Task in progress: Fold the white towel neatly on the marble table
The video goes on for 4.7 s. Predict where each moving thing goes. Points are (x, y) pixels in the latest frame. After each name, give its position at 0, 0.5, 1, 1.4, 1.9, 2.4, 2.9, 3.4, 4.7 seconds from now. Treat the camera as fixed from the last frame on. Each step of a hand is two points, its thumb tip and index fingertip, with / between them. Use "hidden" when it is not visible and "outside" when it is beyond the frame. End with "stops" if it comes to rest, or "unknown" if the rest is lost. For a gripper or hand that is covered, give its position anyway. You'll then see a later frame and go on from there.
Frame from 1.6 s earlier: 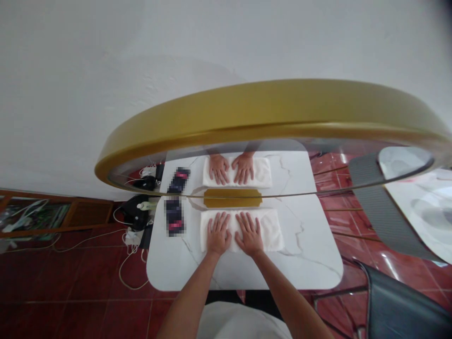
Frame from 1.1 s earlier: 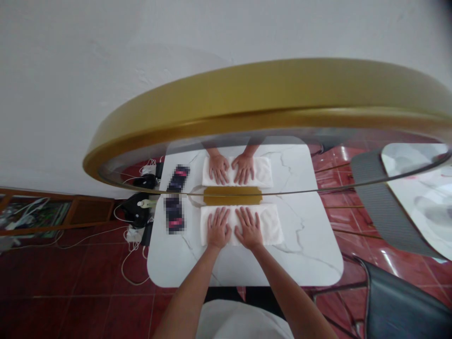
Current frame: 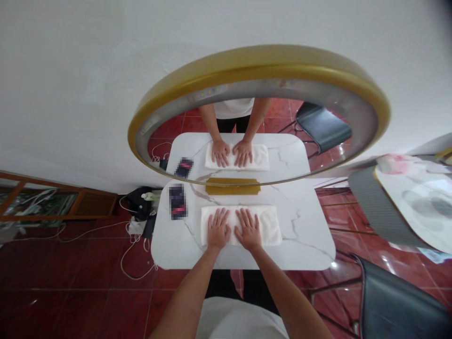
folded white towel: (240, 226) (241, 237) (242, 249) (242, 248) (241, 235) (240, 224) (241, 215) (240, 212) (263, 227)
left hand: (227, 225)/(229, 211) (228, 236)/(230, 222) (227, 247)/(231, 233) (227, 245)/(232, 231) (227, 235)/(232, 221) (228, 224)/(231, 210) (228, 215)/(231, 201) unknown
right hand: (237, 227)/(238, 211) (239, 238)/(239, 222) (241, 250)/(240, 233) (240, 250)/(240, 233) (240, 239)/(239, 223) (239, 228)/(238, 212) (238, 218)/(238, 203) (238, 215)/(238, 200) (259, 228)/(259, 212)

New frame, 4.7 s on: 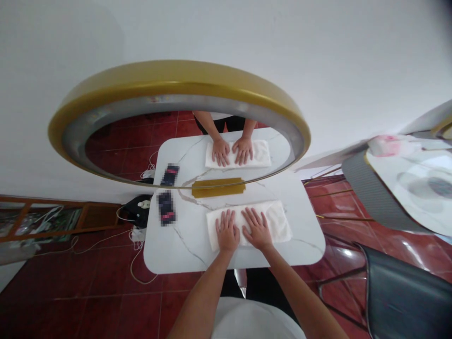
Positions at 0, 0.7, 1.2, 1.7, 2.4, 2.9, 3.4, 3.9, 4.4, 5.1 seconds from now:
folded white towel: (249, 225) (281, 241) (283, 213) (280, 193) (279, 188) (280, 188) (282, 200) (292, 241) (291, 239) (281, 196)
left hand: (234, 226)/(234, 212) (267, 240)/(267, 223) (268, 214)/(269, 199) (266, 192)/(267, 179) (265, 186)/(264, 177) (266, 186)/(264, 176) (269, 199)/(270, 186) (278, 238)/(278, 222) (278, 236)/(278, 219) (267, 196)/(268, 182)
right hand: (245, 226)/(243, 211) (280, 241)/(277, 224) (279, 214)/(279, 198) (275, 193)/(278, 178) (273, 187)/(276, 173) (274, 187)/(276, 173) (277, 201)/(280, 185) (288, 242)/(289, 224) (285, 239)/(288, 222) (276, 196)/(278, 181)

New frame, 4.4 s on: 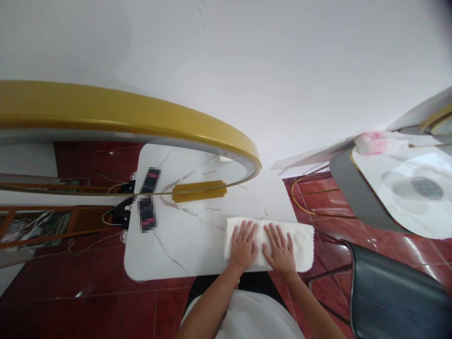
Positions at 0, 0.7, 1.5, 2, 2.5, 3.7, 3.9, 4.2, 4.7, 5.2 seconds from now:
folded white towel: (269, 245) (262, 200) (263, 202) (268, 248) (266, 230) (261, 195) (261, 204) (265, 227) (256, 256) (199, 255)
left hand: (257, 242)/(257, 225) (248, 199)/(249, 186) (249, 201)/(250, 188) (255, 248)/(257, 231) (252, 232)/(254, 215) (247, 196)/(247, 183) (248, 206)/(249, 192) (250, 227)/(252, 211) (242, 257)/(244, 240) (186, 256)/(188, 242)
right hand: (264, 245)/(267, 227) (257, 200)/(258, 185) (258, 201)/(260, 186) (266, 248)/(266, 231) (262, 230)/(262, 214) (257, 194)/(257, 180) (258, 203)/(259, 189) (262, 226)/(263, 211) (253, 257)/(257, 241) (200, 254)/(197, 239)

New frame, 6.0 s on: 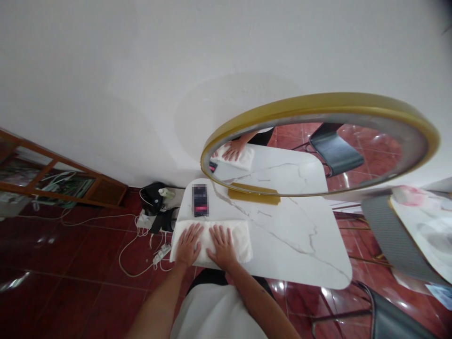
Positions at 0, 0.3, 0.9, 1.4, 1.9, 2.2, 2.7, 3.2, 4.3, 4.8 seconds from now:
folded white towel: (211, 241) (225, 246) (248, 241) (250, 227) (251, 222) (252, 222) (260, 245) (268, 254) (272, 222) (283, 239)
left hand: (198, 242)/(204, 228) (211, 245)/(217, 230) (234, 240)/(241, 226) (237, 226)/(243, 213) (238, 220)/(243, 208) (238, 221)/(243, 209) (245, 242)/(250, 228) (254, 253)/(260, 238) (258, 221)/(262, 207) (268, 237)/(272, 223)
right hand: (209, 249)/(211, 230) (224, 252)/(225, 233) (245, 248)/(247, 230) (247, 233)/(249, 216) (247, 226)/(250, 211) unknown

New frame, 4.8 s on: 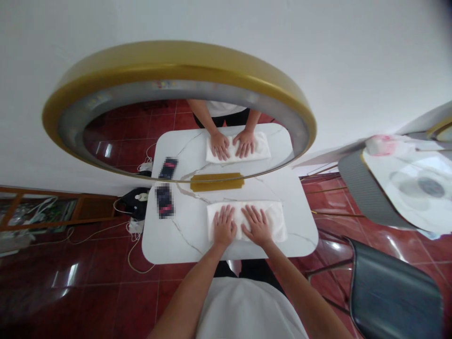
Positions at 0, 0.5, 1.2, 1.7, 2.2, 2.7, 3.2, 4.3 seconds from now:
folded white towel: (246, 221) (268, 240) (275, 206) (275, 188) (275, 186) (278, 193) (288, 222) (238, 240)
right hand: (245, 224)/(244, 209) (265, 246)/(265, 229) (271, 208)/(273, 193) (271, 188)/(271, 175) (271, 183)/(272, 171) (275, 192)/(276, 179) (285, 223)/(288, 209) (237, 240)/(238, 226)

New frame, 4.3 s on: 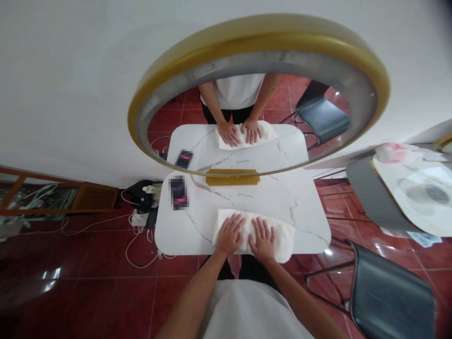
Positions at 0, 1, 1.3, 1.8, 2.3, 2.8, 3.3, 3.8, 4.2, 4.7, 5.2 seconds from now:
folded white towel: (254, 234) (201, 233) (197, 232) (224, 227) (234, 214) (236, 207) (236, 204) (236, 204) (236, 203) (236, 204) (238, 214)
left hand: (240, 233)/(245, 219) (187, 238)/(191, 223) (183, 236)/(187, 222) (213, 229)/(216, 214) (222, 217)/(226, 203) (225, 209)/(227, 195) unknown
right hand: (252, 235)/(254, 221) (200, 239)/(198, 222) (197, 237)/(194, 221) (228, 231)/(225, 217) (235, 220)/(233, 205) (235, 211)/(234, 197) stops

